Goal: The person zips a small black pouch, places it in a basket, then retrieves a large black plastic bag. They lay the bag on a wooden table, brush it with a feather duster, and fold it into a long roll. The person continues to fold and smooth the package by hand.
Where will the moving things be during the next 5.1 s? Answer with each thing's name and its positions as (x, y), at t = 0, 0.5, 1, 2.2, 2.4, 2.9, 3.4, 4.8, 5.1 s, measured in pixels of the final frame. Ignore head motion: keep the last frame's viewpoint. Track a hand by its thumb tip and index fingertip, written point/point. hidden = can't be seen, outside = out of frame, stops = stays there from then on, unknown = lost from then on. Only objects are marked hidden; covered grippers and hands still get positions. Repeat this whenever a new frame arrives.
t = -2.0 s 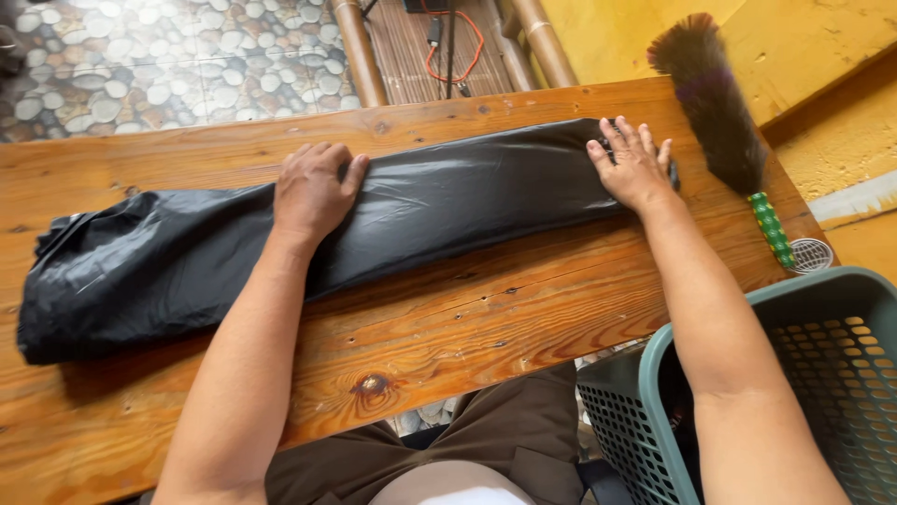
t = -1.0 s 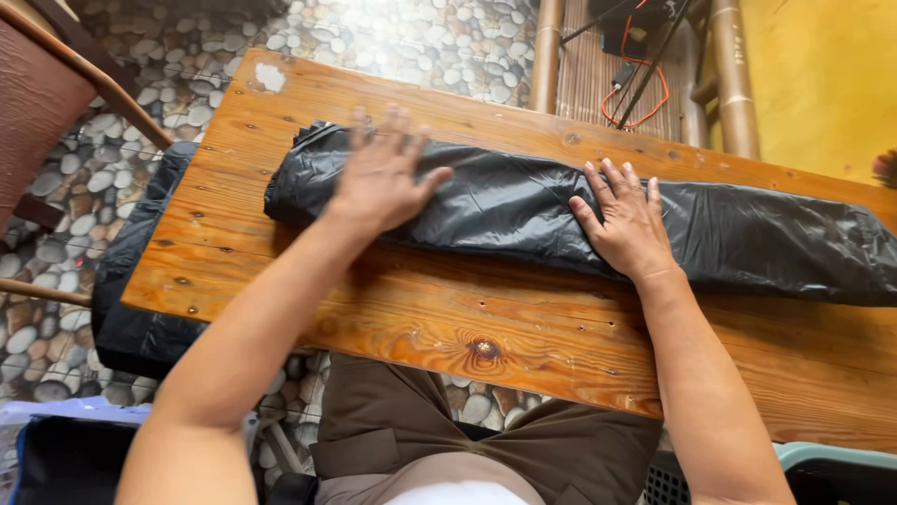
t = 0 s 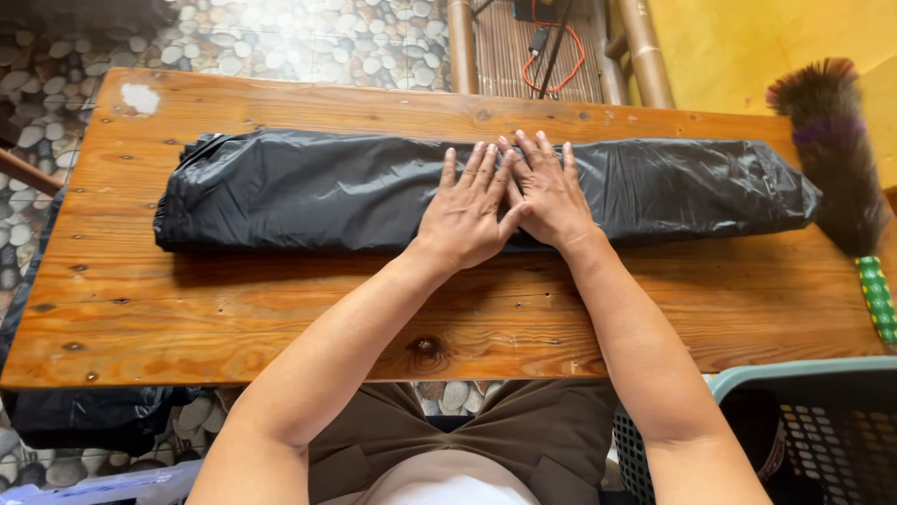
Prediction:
folded black plastic bag: (484, 194) (454, 202) (448, 202) (425, 199) (442, 199) (459, 194) (455, 201) (430, 201) (454, 203)
feather duster with green handle: (842, 189) (842, 189) (842, 189) (854, 188) (849, 184) (391, 302) (682, 259) (844, 194) (844, 194)
left hand: (533, 210)/(510, 158) (535, 209)/(502, 164) (526, 212)/(495, 163) (240, 179)/(224, 146) (242, 178)/(227, 147) (231, 193)/(233, 150) (238, 174)/(231, 150) (227, 172)/(223, 146) (230, 170)/(225, 150)
right hand: (502, 180)/(501, 142) (545, 170)/(547, 139) (582, 170)/(586, 139) (856, 277)/(883, 254) (856, 252)/(850, 249) (472, 433)/(465, 363) (685, 354)/(700, 309) (754, 186)/(789, 157) (661, 190)/(696, 159)

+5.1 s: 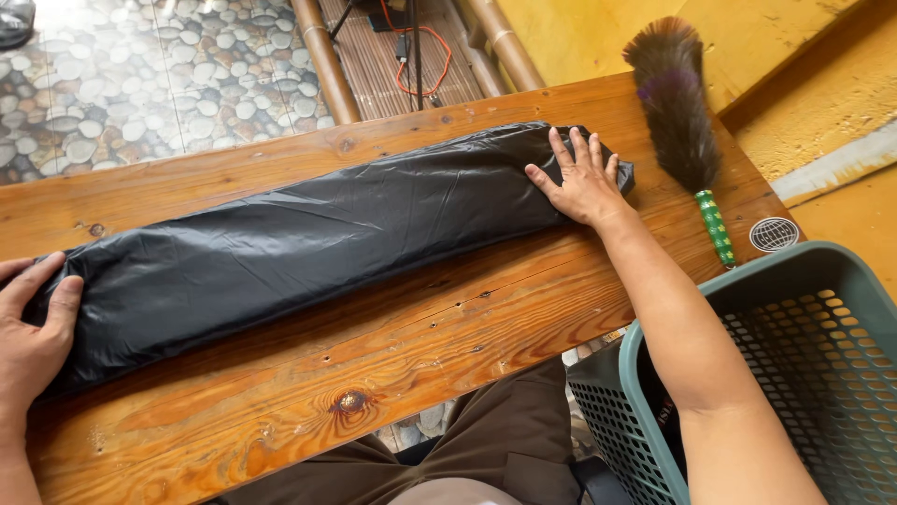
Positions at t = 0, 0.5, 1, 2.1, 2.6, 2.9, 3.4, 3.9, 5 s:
folded black plastic bag: (339, 238) (336, 237) (365, 223) (331, 237) (327, 236) (343, 231) (368, 226) (380, 219) (414, 210)
left hand: (72, 279)/(60, 257) (59, 278)/(55, 255) (66, 277)/(65, 254) outside (21, 336)/outside (84, 334)/(13, 328) (116, 342)/(51, 318) (139, 355)/(123, 283) (178, 275)/(155, 239)
right hand: (529, 168)/(553, 131) (526, 170)/(551, 132) (517, 138)/(548, 102) (74, 326)/(80, 272) (79, 323)/(84, 270) (94, 313)/(95, 263) (110, 282)/(104, 251) (142, 200)/(149, 193) (201, 218)/(176, 203)

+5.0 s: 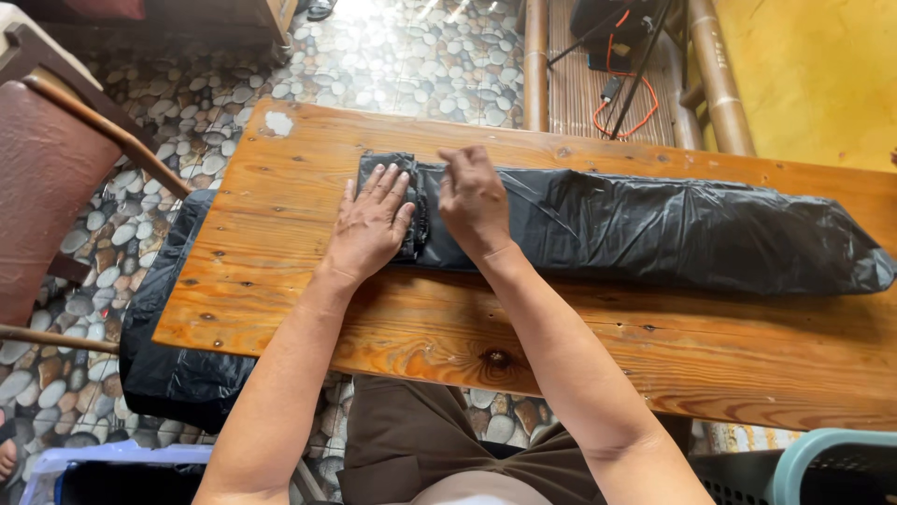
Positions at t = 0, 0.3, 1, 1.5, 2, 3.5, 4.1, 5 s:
folded black plastic bag: (617, 227) (616, 226) (612, 230) (615, 229) (617, 229) (651, 235) stops
left hand: (414, 208)/(408, 177) (412, 207)/(407, 176) (383, 213)/(361, 203) (420, 220)/(382, 204) (419, 228)/(393, 211) (469, 273)/(473, 211) (488, 254)/(481, 210) (498, 244)/(497, 207)
right hand: (448, 172)/(437, 155) (414, 205)/(411, 197) (421, 209)/(417, 197) (427, 208)/(432, 198) (452, 214)/(457, 194) (505, 177)/(513, 146) (481, 204)/(490, 174) (512, 221)/(515, 172)

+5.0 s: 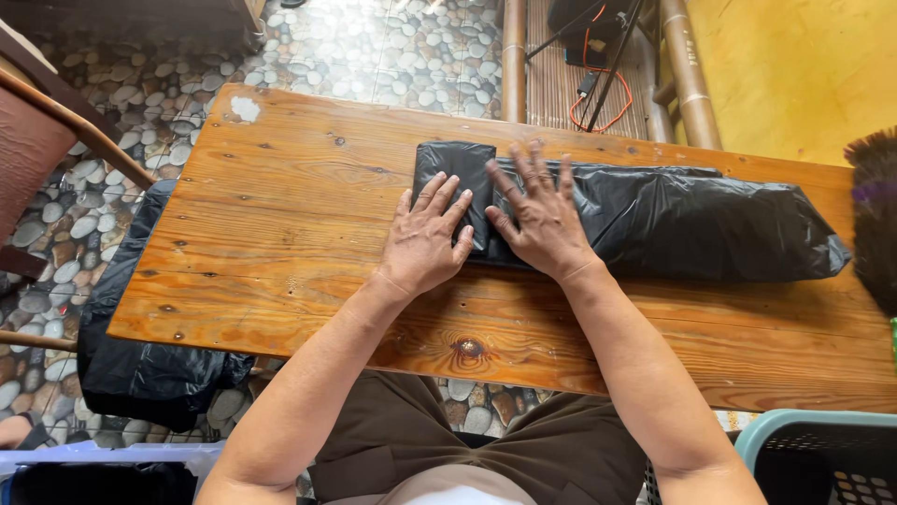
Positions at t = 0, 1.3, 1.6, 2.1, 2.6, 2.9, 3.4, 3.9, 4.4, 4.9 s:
folded black plastic bag: (624, 219) (628, 217) (628, 218) (631, 218) (649, 223) (648, 221) (648, 223) (650, 222) (646, 222) (653, 224)
left hand: (470, 233)/(470, 196) (471, 220)/(429, 197) (485, 217)/(434, 193) (476, 217)/(438, 186) (504, 242)/(483, 177) (502, 246)/(507, 181) (508, 253)/(531, 193) (545, 178)/(539, 146) (545, 190)/(538, 158) (569, 208)/(566, 154)
right hand: (484, 210)/(488, 161) (489, 208)/(481, 175) (489, 210)/(484, 172) (494, 205)/(515, 193) (505, 218)/(507, 197) (518, 223)/(514, 203) (548, 186)/(555, 151) (553, 197)/(557, 168) (553, 193)/(568, 158) (537, 271)/(554, 223)

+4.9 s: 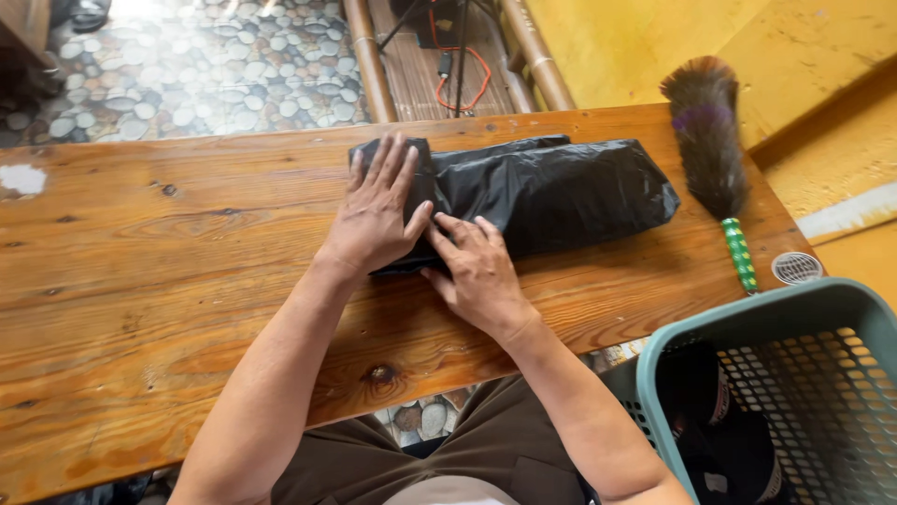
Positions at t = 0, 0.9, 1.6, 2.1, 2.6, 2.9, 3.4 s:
folded black plastic bag: (512, 201) (499, 204) (492, 203) (491, 203) (497, 201) (493, 202) (488, 202)
left hand: (433, 206)/(415, 152) (480, 227)/(471, 185) (490, 234)/(469, 183) (505, 231)/(489, 178) stops
right hand: (422, 276)/(422, 225) (488, 196)/(486, 175) (499, 194)/(510, 161) (504, 192)/(509, 162) (527, 180)/(558, 153) stops

